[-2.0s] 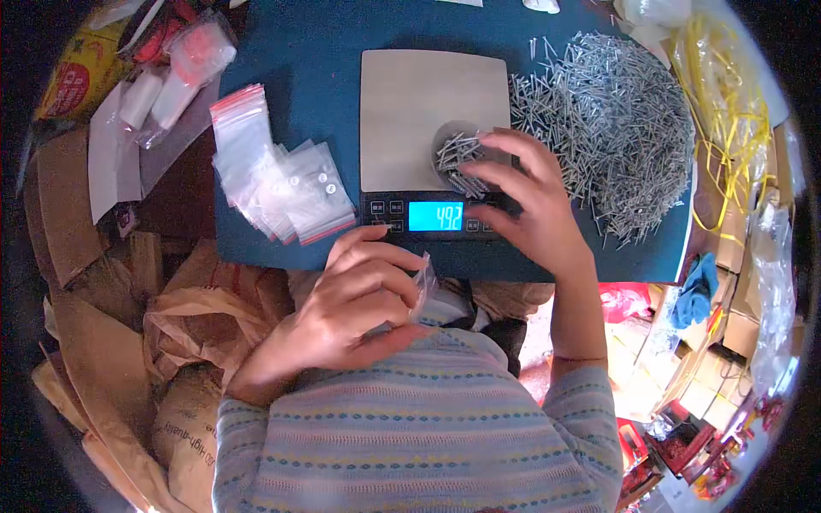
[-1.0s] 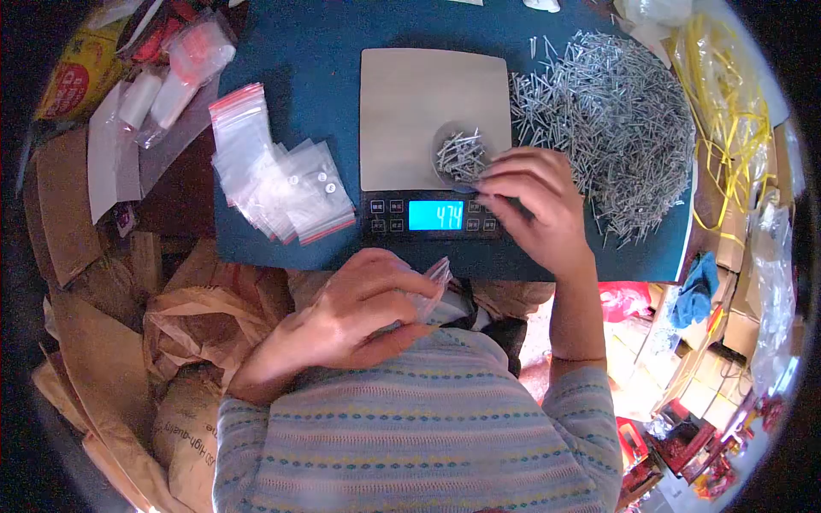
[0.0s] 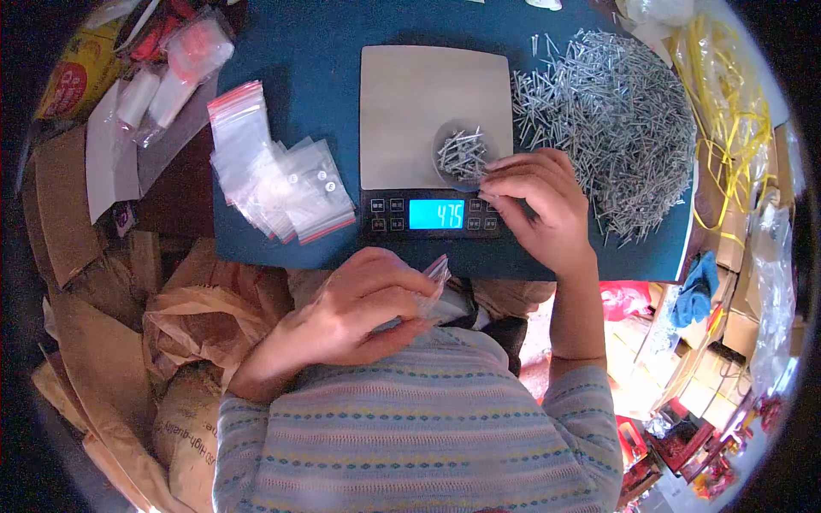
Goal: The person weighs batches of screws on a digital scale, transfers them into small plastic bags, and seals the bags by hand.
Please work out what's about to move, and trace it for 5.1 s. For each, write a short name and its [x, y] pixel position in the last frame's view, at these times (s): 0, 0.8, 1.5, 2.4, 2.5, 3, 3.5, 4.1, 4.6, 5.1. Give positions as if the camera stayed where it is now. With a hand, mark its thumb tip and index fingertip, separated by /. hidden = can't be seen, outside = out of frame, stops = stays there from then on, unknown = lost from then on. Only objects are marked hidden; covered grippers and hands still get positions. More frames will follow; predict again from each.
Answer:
small clear plastic cup: [462, 153] [462, 153] [462, 153] [476, 166] [484, 188] [471, 178] [448, 146] stops
small clear zip bag: [434, 280] [435, 279] [426, 244] [421, 217] [429, 217] [427, 206] [420, 226] [394, 315] [279, 371] hidden
batch of silver screws: [462, 154] [462, 154] [462, 154] [483, 166] [499, 183] [454, 207] [412, 231] [328, 320] [282, 371] hidden
left hand: [419, 323]/[411, 314] [418, 322]/[416, 313] [414, 286]/[415, 275] [405, 251]/[404, 238] [408, 247]/[415, 232] [410, 234]/[423, 222] [404, 252]/[403, 243] [400, 328]/[392, 316] [263, 380]/[250, 377] outside/[224, 504]
right hand: [487, 198]/[492, 190] [511, 184]/[510, 169] [452, 296]/[451, 211] [465, 218]/[488, 118] [477, 226]/[476, 144] [493, 194]/[461, 138] [448, 223]/[461, 210] [394, 331]/[436, 322] [357, 364]/[377, 360] [392, 336]/[412, 329]

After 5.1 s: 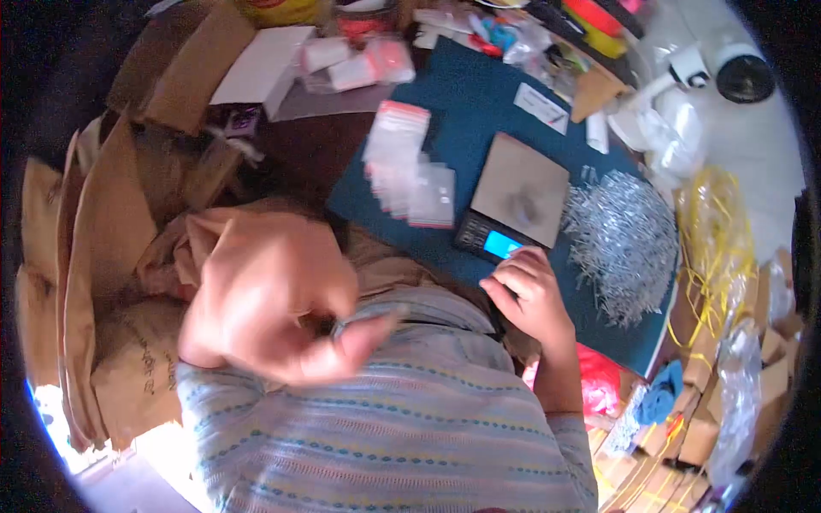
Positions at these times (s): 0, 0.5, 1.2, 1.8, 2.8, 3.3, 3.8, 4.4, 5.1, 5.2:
left hand: [402, 315]/[362, 300] [474, 475]/[487, 503] [464, 489]/outside [454, 468]/outside [436, 469]/outside [437, 481]/outside [456, 439]/[513, 449] [427, 250]/[460, 241] [453, 399]/[409, 402] [434, 460]/[383, 451]
right hand: [480, 285]/[497, 282] [496, 299]/[511, 298] [493, 303]/[505, 302] [488, 304]/[501, 302] [487, 304]/[499, 304] [482, 305]/[493, 304] [477, 305]/[486, 302] stops

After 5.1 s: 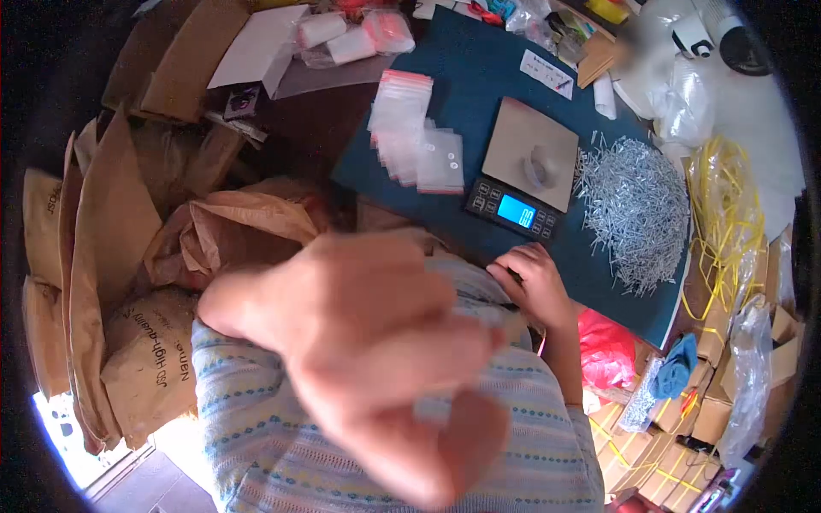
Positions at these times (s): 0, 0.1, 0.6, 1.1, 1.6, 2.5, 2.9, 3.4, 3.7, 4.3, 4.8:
left hand: [479, 359]/[430, 363] [461, 429]/[403, 419] [496, 403]/[462, 393] [504, 463]/[497, 475] [516, 442]/[520, 480] [508, 416]/[519, 432] [521, 409]/[532, 416] [450, 447]/[445, 451] [352, 476]/[315, 470] [426, 188]/[444, 167] [430, 178]/[444, 164]
right hand: [491, 270]/[500, 269] [491, 271]/[499, 270] [490, 272]/[498, 269] [490, 273]/[496, 269] [490, 274]/[496, 270] [489, 275]/[493, 271] [490, 275]/[494, 271] [488, 276]/[492, 273] [487, 276]/[492, 273] [590, 203]/[605, 178] [583, 195]/[585, 180]

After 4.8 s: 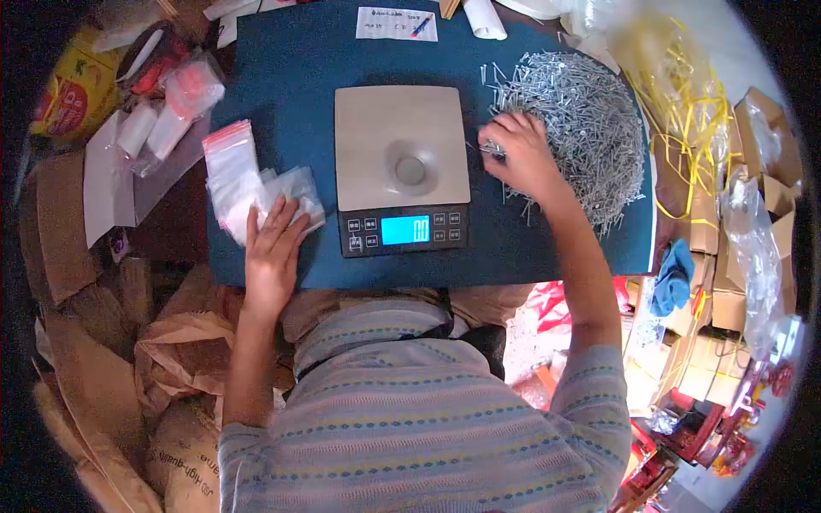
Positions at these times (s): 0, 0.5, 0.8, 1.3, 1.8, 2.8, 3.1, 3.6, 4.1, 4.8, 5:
small clear zip bag: hidden hidden hidden hidden [282, 194] [401, 268] [424, 322] [425, 305] [399, 293] [390, 285] [382, 278]
batch of silver screws: [494, 147] [527, 138] [554, 125] [394, 170] stops
left hand: [297, 237]/[302, 215] [281, 231]/[288, 213] [267, 226]/[272, 203] [283, 238]/[291, 213] [281, 231]/[289, 207] [380, 292]/[386, 273] [417, 350]/[409, 333] [397, 342]/[391, 331] [389, 330]/[384, 321] [385, 320]/[381, 311] [378, 316]/[374, 308]
right hand: [491, 157]/[487, 139] [525, 142]/[520, 130] [544, 138]/[540, 125] [432, 168]/[428, 142] [512, 189]/[513, 164] [434, 253]/[429, 229] [427, 334]/[434, 322] [452, 238]/[456, 229] [405, 175]/[412, 162] [401, 169]/[422, 163] [442, 151]/[471, 150]

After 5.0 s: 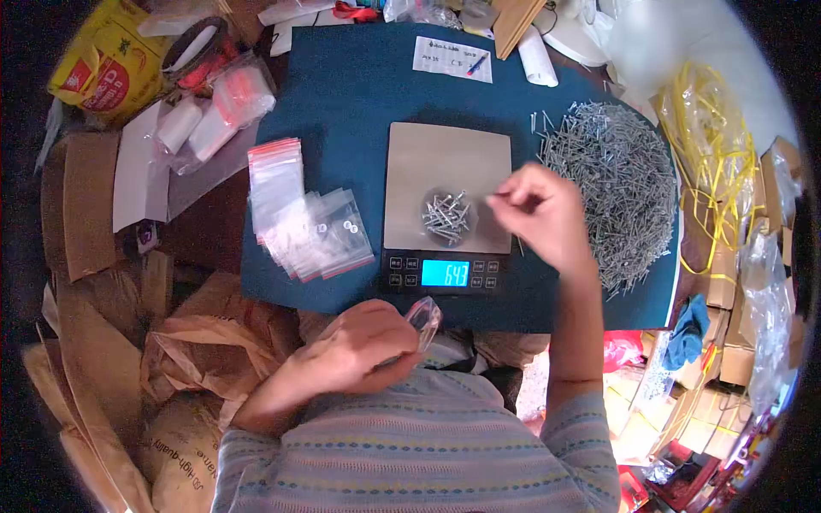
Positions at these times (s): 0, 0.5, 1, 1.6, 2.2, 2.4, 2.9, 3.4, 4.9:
small clear plastic cup: [448, 217] [448, 217] [448, 217] [477, 222] [465, 212] [457, 216] stops
small clear zip bag: [422, 322] [388, 290] [359, 248] [425, 253] [415, 251] [425, 280] [413, 322] [410, 322] hidden
batch of silver screws: [445, 218] [445, 218] [445, 218] [478, 218] [432, 268] [416, 285] [414, 304] [412, 323] hidden
left hand: [414, 356]/[412, 350] [386, 331]/[378, 321] [354, 284]/[344, 276] [410, 287]/[409, 273] [404, 270]/[394, 259] [406, 309]/[399, 299] [425, 333]/[421, 324] [385, 346]/[361, 346] [346, 254]/[353, 231]
right hand: [493, 204]/[521, 206] [498, 192]/[505, 185] [518, 221]/[524, 197] [468, 255]/[470, 191] [461, 240]/[477, 172] [450, 281]/[454, 254] [429, 337]/[446, 325] [442, 346]/[455, 327] [559, 211]/[559, 197]

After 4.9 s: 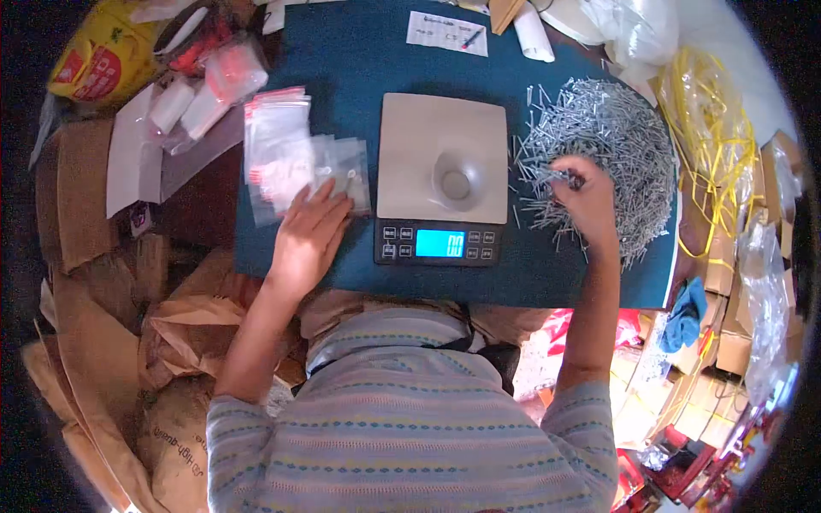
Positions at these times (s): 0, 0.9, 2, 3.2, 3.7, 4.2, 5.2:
small clear zip bag: hidden hidden [312, 195] [417, 310] [456, 327] [428, 274] [426, 234]
batch of silver screws: [564, 178] [445, 179] [447, 182] [447, 182] [447, 182] [447, 181] [420, 237]
left hand: [340, 226]/[346, 202] [340, 224]/[351, 210] [300, 219]/[310, 200] [412, 326]/[408, 317] [442, 349]/[425, 338] [418, 312]/[417, 299] [413, 255]/[412, 245]
right hand: [556, 183]/[556, 169] [458, 185]/[453, 167] [564, 175]/[566, 162] [500, 250]/[489, 249] [457, 302]/[472, 301] [446, 217]/[471, 148] [458, 217]/[469, 153]

